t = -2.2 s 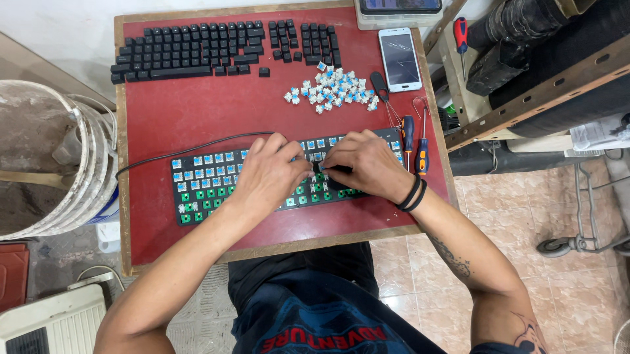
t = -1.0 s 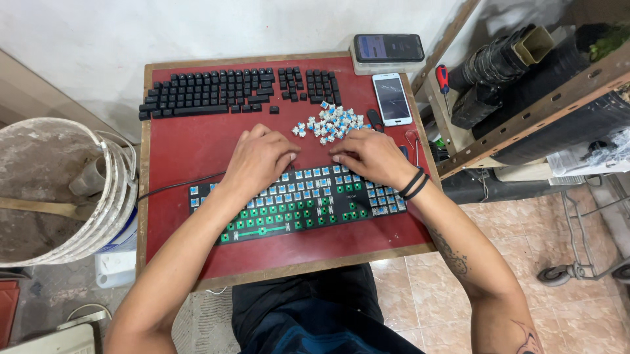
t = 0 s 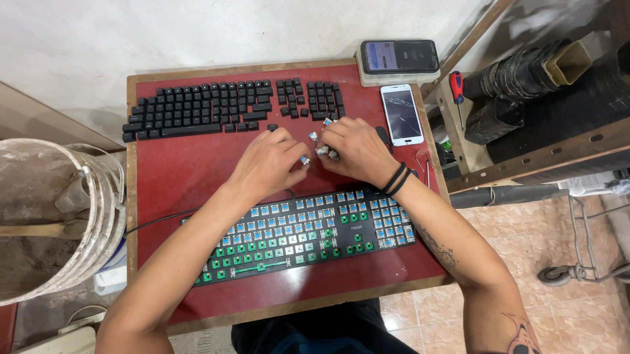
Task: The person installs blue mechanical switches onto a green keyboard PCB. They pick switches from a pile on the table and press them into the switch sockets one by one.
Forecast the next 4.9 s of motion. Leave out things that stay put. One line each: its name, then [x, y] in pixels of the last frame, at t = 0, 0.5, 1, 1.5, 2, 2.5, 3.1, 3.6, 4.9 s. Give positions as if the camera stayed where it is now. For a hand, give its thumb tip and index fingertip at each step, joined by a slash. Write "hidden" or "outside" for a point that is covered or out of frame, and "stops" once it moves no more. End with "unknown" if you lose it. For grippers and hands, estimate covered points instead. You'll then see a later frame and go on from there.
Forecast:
blue and white keyboard switch: [305, 160] [313, 183] [334, 211] [345, 216] [344, 219] [347, 219] [343, 216] [343, 216] hidden
blue and white keyboard switch: [321, 150] [332, 177] [359, 199] [355, 217] [354, 219] [354, 218] [353, 215] [353, 215] hidden
blue and white keyboard switch: hidden [294, 153] [294, 153] [294, 153] [294, 153] [294, 153] [294, 153] [290, 153] [197, 247]
blue and white keyboard switch: hidden [302, 151] [302, 151] [302, 151] [302, 151] [302, 151] [302, 151] [301, 150] [229, 241]
left hand: [303, 166]/[299, 157] [315, 189]/[311, 179] [340, 220]/[327, 209] [350, 222]/[334, 212] [344, 220]/[333, 218] [345, 217]/[335, 224] [291, 174]/[293, 166] [288, 157]/[291, 148] [192, 255]/[191, 245]
right hand: [323, 155]/[326, 147] [330, 182]/[327, 173] [358, 202]/[355, 195] [356, 220]/[357, 217] [355, 219]/[358, 217] [355, 217]/[357, 212] [343, 193]/[341, 185] [303, 156]/[307, 149] [239, 249]/[229, 243]

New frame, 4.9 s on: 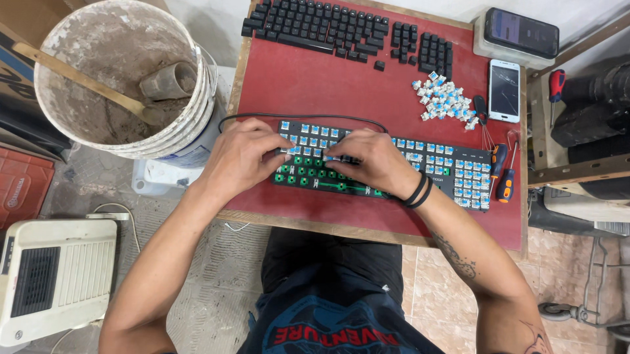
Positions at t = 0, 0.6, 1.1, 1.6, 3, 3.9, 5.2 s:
blue and white keyboard switch: [328, 152] [295, 161] [294, 160] [295, 157] hidden hidden hidden
blue and white keyboard switch: hidden hidden hidden hidden [414, 116] [307, 161] hidden
blue and white keyboard switch: hidden hidden hidden hidden [429, 119] [329, 162] hidden
left hand: [282, 158]/[287, 148] [281, 165]/[277, 162] [278, 158]/[276, 163] [284, 163]/[277, 162] [410, 122]/[412, 115] [304, 159]/[301, 155] [331, 151]/[324, 145]
right hand: [329, 165]/[325, 155] [296, 164]/[299, 164] [297, 160]/[298, 163] [300, 161]/[303, 162] [428, 125]/[433, 120] [331, 165]/[335, 162] [358, 142]/[355, 130]

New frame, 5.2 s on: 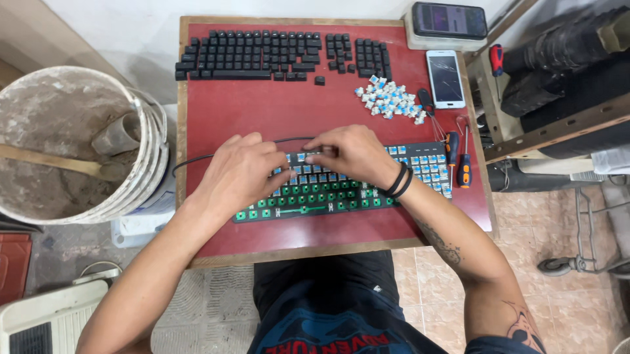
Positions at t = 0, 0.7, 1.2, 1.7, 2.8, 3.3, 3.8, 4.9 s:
blue and white keyboard switch: hidden [370, 112] [362, 127] [337, 125] [284, 190] stops
blue and white keyboard switch: hidden [385, 109] [380, 115] [362, 129] [299, 188] stops
left hand: [288, 176]/[280, 170] [365, 121]/[369, 105] [360, 130]/[354, 123] [334, 124]/[333, 118] [284, 190]/[274, 190] [289, 188]/[278, 194] [288, 196]/[276, 191] [283, 200]/[273, 200]
right hand: [313, 160]/[308, 149] [383, 117]/[387, 106] [383, 117]/[386, 113] [370, 133]/[367, 127] [302, 191]/[305, 188] [299, 190]/[305, 189] [300, 193]/[305, 192] [305, 188]/[311, 189]

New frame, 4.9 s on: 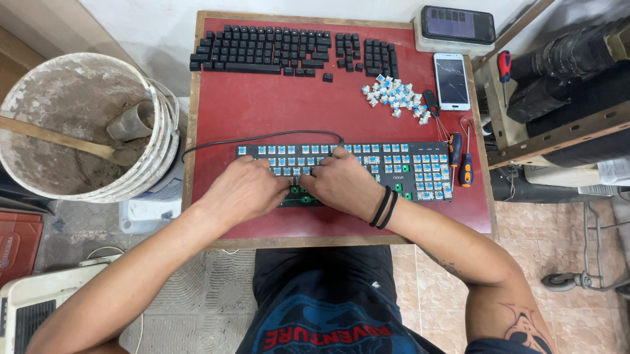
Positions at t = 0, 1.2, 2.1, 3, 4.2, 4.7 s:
blue and white keyboard switch: hidden [371, 105] [356, 117] [353, 135] [310, 181] [310, 183]
blue and white keyboard switch: hidden [397, 114] [392, 128] [380, 136] [319, 181] [317, 182]
left hand: [286, 191]/[277, 191] [369, 105]/[368, 102] [353, 123]/[355, 116] [348, 139]/[348, 134] [309, 184]/[302, 181] [309, 186]/[302, 185]
right hand: [308, 181]/[314, 182] [404, 121]/[402, 113] [393, 133]/[395, 127] [383, 140]/[380, 134] [323, 182]/[325, 180] [325, 183]/[324, 182]

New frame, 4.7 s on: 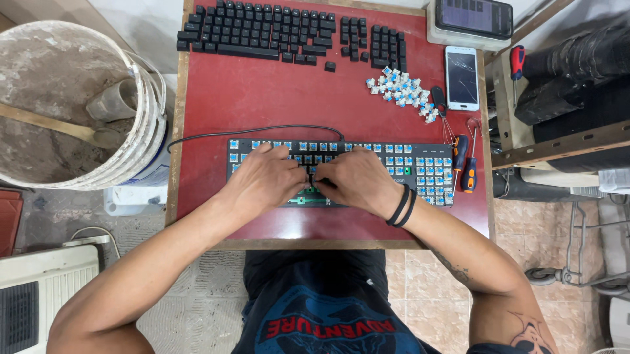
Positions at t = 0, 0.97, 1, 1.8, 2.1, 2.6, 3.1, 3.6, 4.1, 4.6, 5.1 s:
blue and white keyboard switch: hidden [385, 96] [385, 97] [375, 113] [349, 139] [325, 174] [321, 185] [328, 182] stops
blue and white keyboard switch: hidden [402, 103] [402, 103] [389, 126] [371, 140] [338, 174] [332, 182] [338, 183] stops
left hand: [305, 183]/[299, 182] [378, 103]/[385, 91] [379, 103]/[386, 91] [370, 119]/[375, 109] [346, 146]/[344, 135] [325, 183]/[323, 171] [322, 191]/[320, 180] [317, 191]/[316, 193] [321, 183]/[323, 178] [321, 183]/[317, 179] [324, 180]/[316, 178]
right hand: [323, 181]/[322, 180] [407, 114]/[408, 101] [406, 113]/[407, 101] [390, 130]/[393, 120] [372, 143]/[372, 136] [341, 176]/[340, 173] [346, 184]/[338, 187] [343, 185]/[339, 180] [344, 185]/[342, 182] [341, 180]/[341, 177] [342, 179]/[343, 174]

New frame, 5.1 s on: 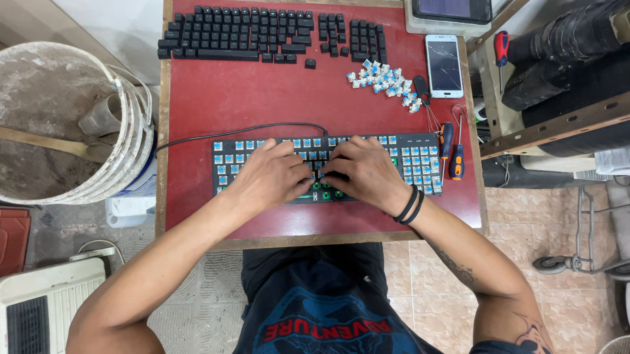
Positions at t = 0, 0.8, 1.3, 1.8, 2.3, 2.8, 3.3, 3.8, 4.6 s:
blue and white keyboard switch: hidden hidden [388, 94] [396, 82] [369, 115] [330, 172] [332, 181] stops
blue and white keyboard switch: hidden hidden [417, 109] [403, 98] [389, 121] [354, 159] [341, 178] stops
left hand: [310, 178]/[303, 177] [328, 153]/[323, 146] [383, 102]/[384, 92] [382, 101]/[385, 91] [364, 118]/[366, 106] [331, 175]/[327, 168] [327, 182]/[323, 178] stops
right hand: [328, 176]/[328, 171] [352, 153]/[351, 143] [420, 112]/[419, 102] [397, 105]/[404, 95] [393, 125]/[385, 118] [354, 173]/[353, 166] [347, 181]/[347, 178] stops

